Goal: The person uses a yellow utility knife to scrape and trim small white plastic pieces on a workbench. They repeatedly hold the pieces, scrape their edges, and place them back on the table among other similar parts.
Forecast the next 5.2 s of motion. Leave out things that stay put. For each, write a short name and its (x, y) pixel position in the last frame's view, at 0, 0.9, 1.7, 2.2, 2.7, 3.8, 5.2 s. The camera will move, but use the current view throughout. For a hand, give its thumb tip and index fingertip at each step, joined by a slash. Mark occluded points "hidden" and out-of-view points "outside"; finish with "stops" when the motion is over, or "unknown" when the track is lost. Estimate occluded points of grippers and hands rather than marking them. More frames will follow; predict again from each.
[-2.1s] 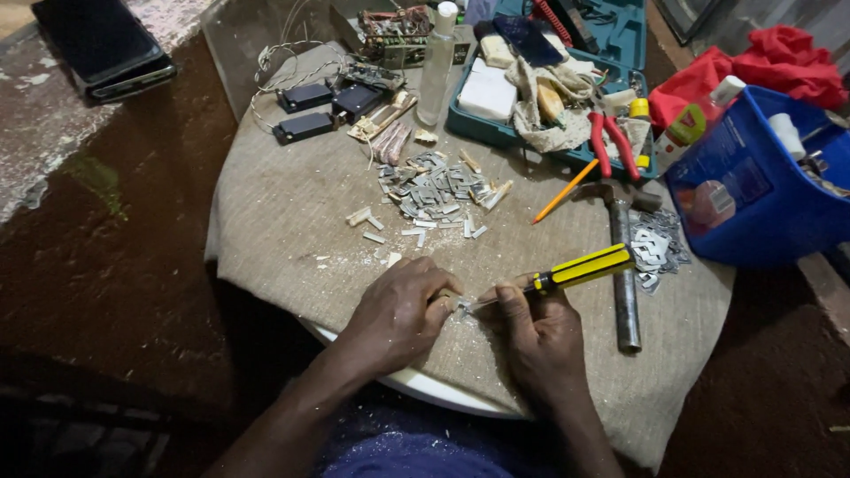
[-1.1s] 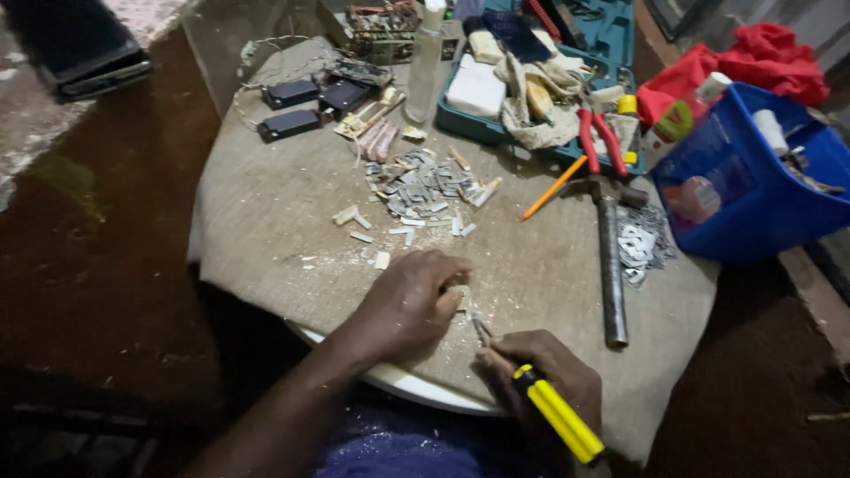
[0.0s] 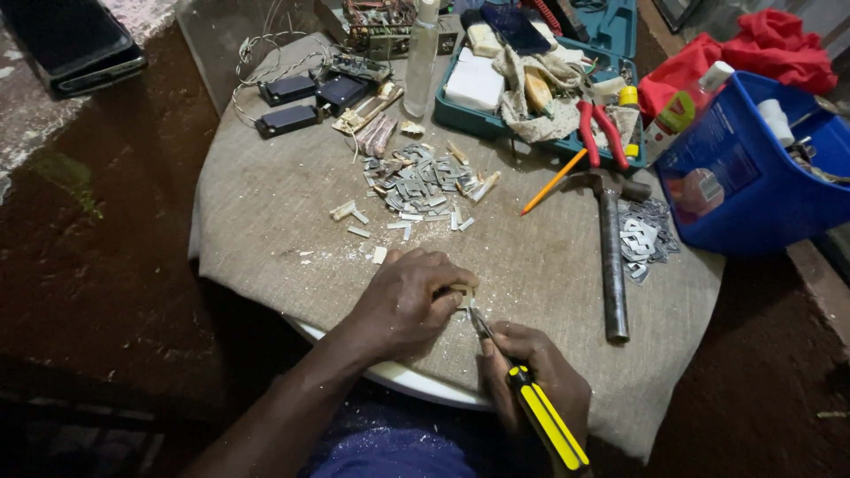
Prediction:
yellow and black screwdriver: (533, 398) (541, 390) (541, 397) (592, 325) (578, 314) (570, 336) (571, 332)
right hand: (487, 346)/(491, 344) (492, 346)/(492, 338) (493, 351)/(495, 353) (524, 313)/(522, 313) (518, 309)/(505, 318) (511, 323)/(507, 320) (511, 319)/(508, 320)

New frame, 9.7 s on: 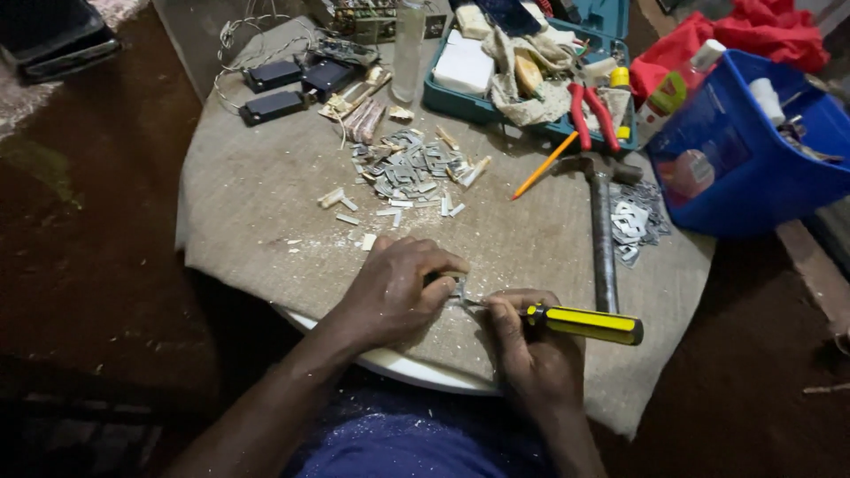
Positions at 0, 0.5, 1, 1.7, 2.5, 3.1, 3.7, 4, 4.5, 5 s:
yellow and black screwdriver: (560, 319) (561, 321) (562, 324) (555, 321) (573, 313) (562, 323) (560, 329) (576, 330) (563, 327) (625, 326)
left hand: (452, 284)/(465, 273) (456, 280)/(468, 275) (456, 282)/(470, 272) (454, 283)/(469, 272) (458, 283)/(470, 270) (456, 275)/(474, 254) (457, 275)/(473, 241) (453, 275)/(470, 243) (454, 281)/(474, 249) (447, 278)/(475, 265)
right hand: (500, 305)/(496, 307) (500, 305)/(499, 311) (498, 308)/(498, 307) (493, 308)/(491, 307) (508, 298)/(506, 309) (496, 300)/(496, 305) (499, 303)/(499, 294) (520, 292)/(514, 291) (500, 300)/(498, 296) (569, 297)/(543, 296)

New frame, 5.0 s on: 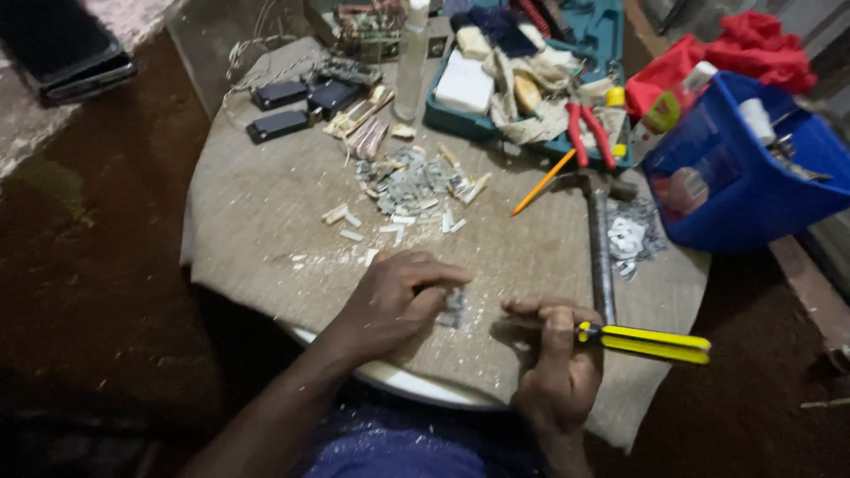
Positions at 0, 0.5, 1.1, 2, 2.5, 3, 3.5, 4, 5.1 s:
yellow and black screwdriver: (615, 339) (469, 306) (522, 309) (629, 328) (618, 321) (619, 320) (613, 304) (537, 389) (568, 310)
small grey metal plate: (452, 308) (472, 294) (497, 277) hidden hidden hidden hidden hidden hidden
small whitish E-shaped metal plate: hidden hidden hidden hidden (415, 166) (462, 320) stops
left hand: (443, 291)/(470, 278) (446, 278)/(451, 270) (470, 288)/(460, 308) (407, 191)/(402, 170) (414, 181)/(410, 186) (431, 326)/(455, 313) (441, 330)/(465, 298) (445, 324)/(467, 307) (459, 326)/(466, 320)
right hand: (560, 310)/(535, 309) (472, 320)/(463, 300) (506, 294)/(495, 301) (608, 276)/(558, 279) (593, 275)/(542, 289) (570, 284)/(553, 278) (583, 301)/(551, 299) (509, 365)/(513, 356) (516, 314)/(516, 316)

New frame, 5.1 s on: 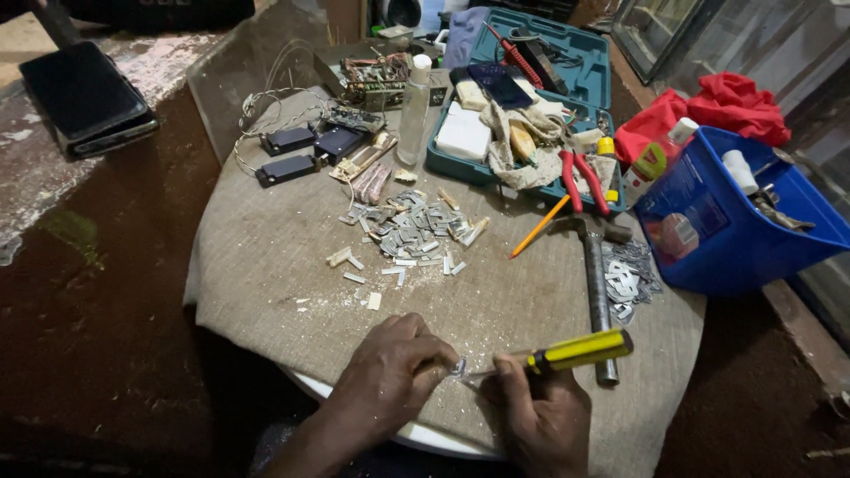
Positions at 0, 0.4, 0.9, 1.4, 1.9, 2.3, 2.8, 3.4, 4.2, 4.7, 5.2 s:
yellow and black screwdriver: (555, 357) (553, 336) (547, 331) (547, 333) (542, 336) (541, 337) (527, 329) (552, 350) (555, 371) (557, 340) (558, 343)
left hand: (449, 373)/(455, 367) (441, 376)/(451, 370) (447, 377)/(456, 371) (447, 380)/(456, 368) (444, 379)/(454, 367) (444, 380)/(452, 368) (442, 372)/(450, 363) (425, 372)/(456, 365) (438, 389)/(454, 367) (438, 385)/(448, 365) (430, 387)/(445, 369)
right hand: (504, 361)/(505, 363) (506, 341)/(500, 360) (500, 336)/(493, 351) (499, 338)/(492, 352) (500, 338)/(491, 351) (499, 342)/(489, 352) (490, 343)/(482, 350) (498, 357)/(491, 363) (497, 367)/(492, 374) (502, 342)/(490, 364) (504, 343)/(493, 363)

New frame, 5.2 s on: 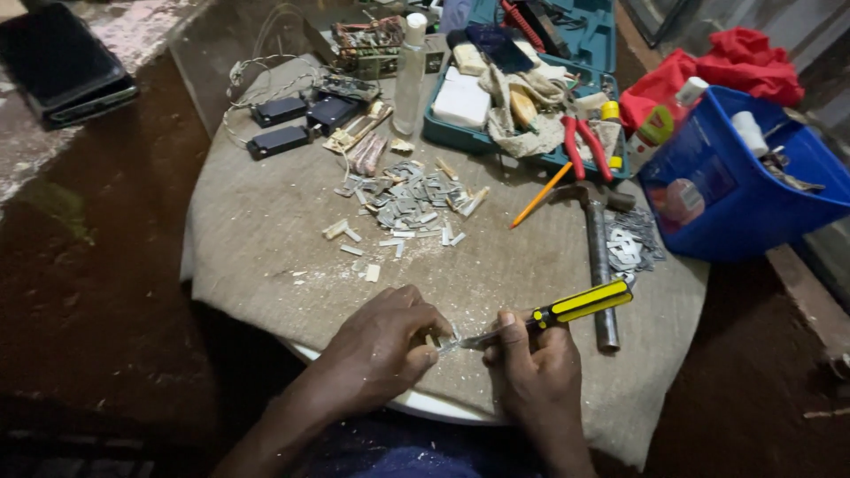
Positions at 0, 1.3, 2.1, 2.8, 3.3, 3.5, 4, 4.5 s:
yellow and black screwdriver: (559, 312) (559, 317) (554, 323) (567, 326) (574, 326) (559, 321) (532, 324) (553, 382)
right hand: (504, 313)/(494, 333) (506, 315)/(491, 342) (498, 324)/(498, 333) (506, 319)/(494, 336) (511, 319)/(500, 335) (501, 318)/(490, 337) (476, 329)/(467, 349) (486, 343)/(498, 363)

